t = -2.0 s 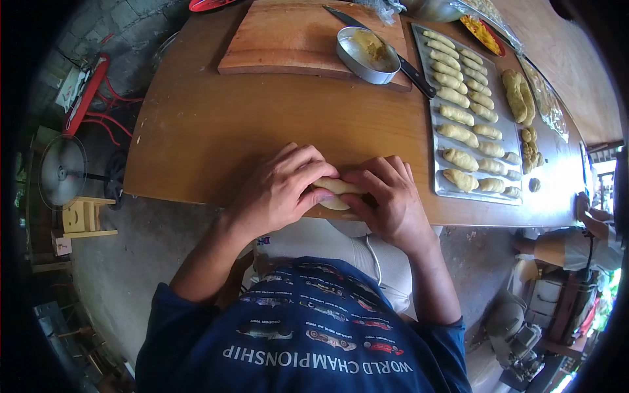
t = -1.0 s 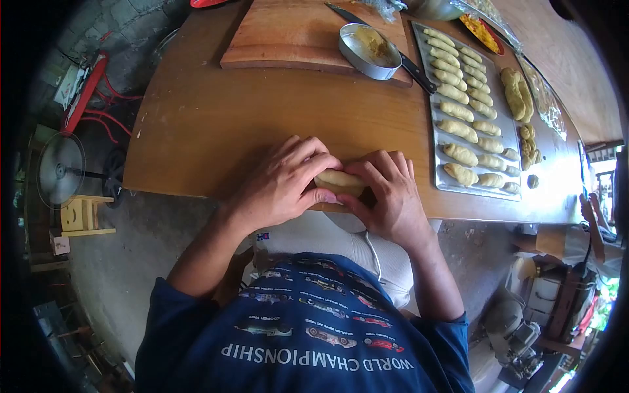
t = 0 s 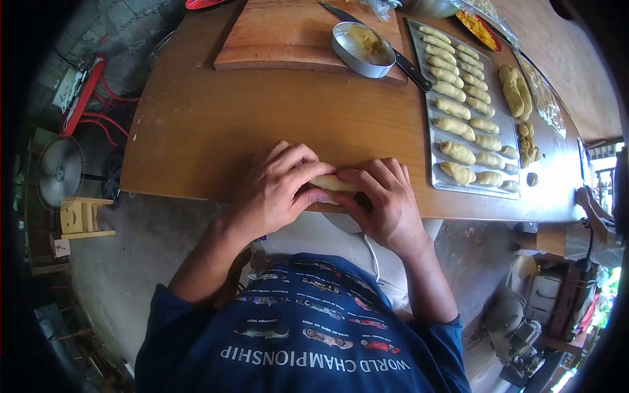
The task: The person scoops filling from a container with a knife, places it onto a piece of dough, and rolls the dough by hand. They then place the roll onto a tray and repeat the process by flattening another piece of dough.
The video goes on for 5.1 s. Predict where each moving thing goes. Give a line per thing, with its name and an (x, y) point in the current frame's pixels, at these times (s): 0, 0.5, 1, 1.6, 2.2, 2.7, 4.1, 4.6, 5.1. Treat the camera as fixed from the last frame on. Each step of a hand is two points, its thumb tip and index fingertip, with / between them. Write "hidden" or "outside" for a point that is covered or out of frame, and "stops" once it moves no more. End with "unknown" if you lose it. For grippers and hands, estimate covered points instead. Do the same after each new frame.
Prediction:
filled dough roll: (333, 184) (333, 182) (334, 184) (331, 189) (332, 191) (332, 194) (349, 162) (352, 159) (328, 156)
left hand: (320, 195)/(328, 169) (321, 192)/(326, 168) (328, 191)/(325, 172) (322, 190)/(324, 175) (321, 200)/(323, 181) (320, 202)/(320, 183) (339, 174)/(341, 148) (334, 167)/(331, 147) (307, 81)/(301, 78)
right hand: (340, 199)/(342, 178) (333, 198)/(341, 171) (344, 198)/(341, 174) (343, 198)/(340, 180) (340, 204)/(339, 184) (339, 207)/(337, 190) (358, 179)/(362, 157) (362, 170)/(364, 147) (325, 122)/(328, 107)

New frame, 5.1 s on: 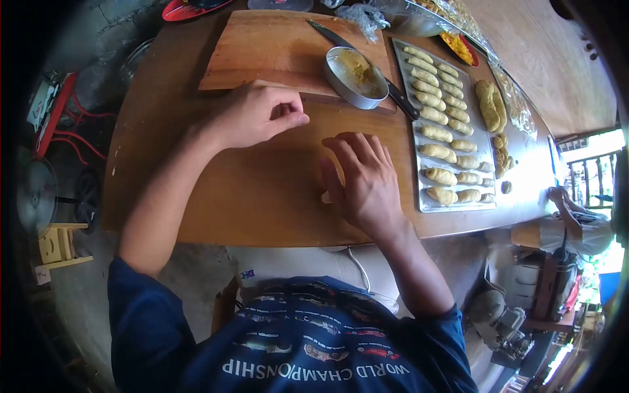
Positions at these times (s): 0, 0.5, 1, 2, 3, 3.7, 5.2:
filled dough roll: (329, 196) hidden hidden (346, 178) stops
left hand: (305, 117)/(297, 112) (304, 119)/(296, 115) (303, 117)/(295, 113) (304, 132)/(276, 128) (305, 129)/(278, 126) (305, 129)/(278, 128) (302, 135)/(307, 126)
right hand: (326, 163)/(329, 147) (308, 175)/(323, 134) (301, 187)/(317, 147) (329, 141)/(334, 138) (325, 129)/(334, 127) (325, 144)/(344, 149) (340, 130)/(349, 131)

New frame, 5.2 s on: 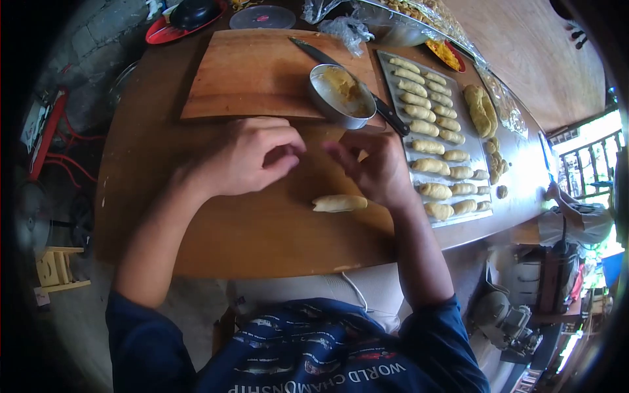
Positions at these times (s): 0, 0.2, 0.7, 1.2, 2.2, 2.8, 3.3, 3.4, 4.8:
filled dough roll: (340, 203) (340, 203) (342, 204) (338, 203) (331, 213) (343, 211) (342, 209) (341, 209) (316, 211)
left hand: (288, 162)/(293, 152) (314, 222)/(327, 176) (326, 217)/(330, 191) (329, 215)/(327, 195) (303, 157)/(299, 153) (327, 232)/(332, 201) (324, 216)/(328, 195) (329, 218)/(334, 195) (289, 142)/(279, 146)
right hand: (328, 154)/(338, 154) (361, 173)/(364, 148) (348, 215)/(349, 193) (349, 209)/(349, 193) (336, 225)/(334, 200) (351, 226)/(352, 198) (356, 214)/(353, 199) (356, 214)/(353, 197) (298, 168)/(309, 134)

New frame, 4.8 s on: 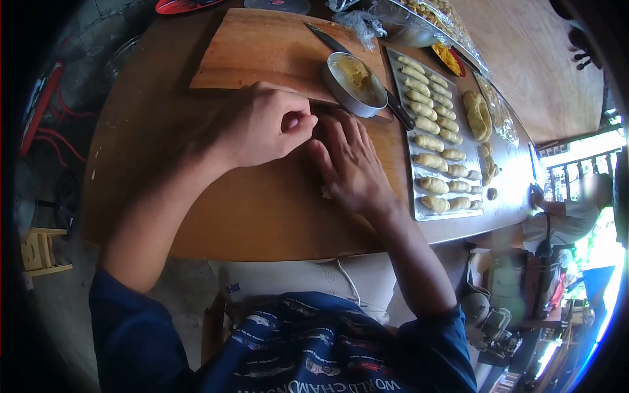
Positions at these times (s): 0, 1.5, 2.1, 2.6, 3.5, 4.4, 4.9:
filled dough roll: (328, 193) (348, 195) hidden hidden (352, 197) (350, 210) (350, 215)
left hand: (307, 121)/(295, 124) (312, 120)/(294, 123) (310, 116)/(294, 119) (308, 112)/(297, 114) (338, 210)/(345, 183) (333, 218)/(337, 201) (337, 220)/(335, 203)
right hand: (311, 149)/(323, 117) (346, 148)/(333, 126) (304, 206)/(319, 159) (296, 166)/(308, 120) (355, 217)/(362, 190) (348, 214)/(355, 206) (359, 227)/(360, 209)

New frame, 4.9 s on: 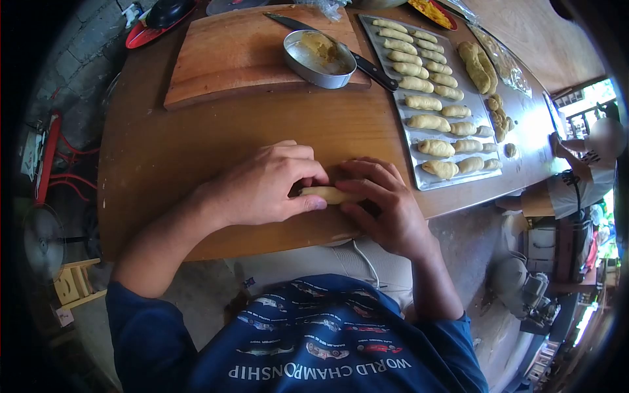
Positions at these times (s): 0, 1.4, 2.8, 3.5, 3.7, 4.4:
filled dough roll: (329, 196) (362, 215) (488, 110) (481, 115) stops
left hand: (319, 203)/(315, 186) (365, 228)/(355, 203) (410, 135)/(404, 127) (412, 136)/(405, 127) (410, 136)/(405, 126) (383, 80)/(383, 76)
right hand: (347, 207)/(344, 188) (369, 232)/(374, 201) (484, 116)/(481, 106) (482, 122)/(477, 109) (488, 120)/(480, 106) (308, 197)/(318, 193)

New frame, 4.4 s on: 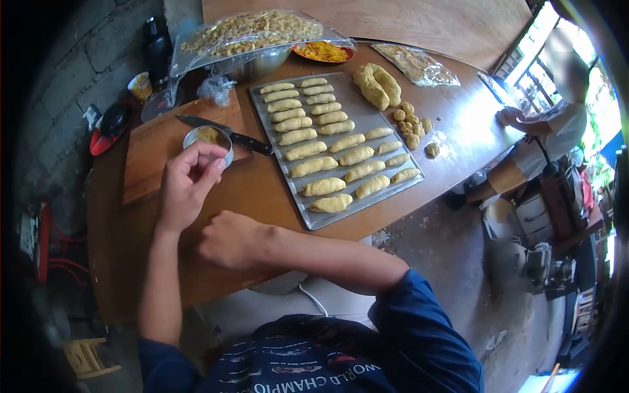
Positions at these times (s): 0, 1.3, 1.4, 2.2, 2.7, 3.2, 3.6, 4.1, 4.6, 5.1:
small lump of dough: hidden hidden hidden hidden hidden hidden hidden (438, 128) (236, 240) (230, 242)
left hand: (221, 162)/(223, 158) (192, 209)/(224, 207) (193, 206)/(222, 205) (203, 193)/(220, 203) (198, 191)/(209, 199) (187, 176)/(184, 202) (192, 181)/(183, 205) (198, 186)/(188, 210) (212, 219)/(208, 217) (225, 236)/(219, 192)
right hand: (216, 256)/(225, 252) (167, 249)/(173, 242) (176, 251)/(179, 248) (188, 253)/(187, 246) (192, 242)/(184, 237) (334, 99)/(334, 91) (429, 118)/(429, 113) (432, 124)/(434, 126) (237, 252)/(229, 231) (226, 233)/(224, 210)

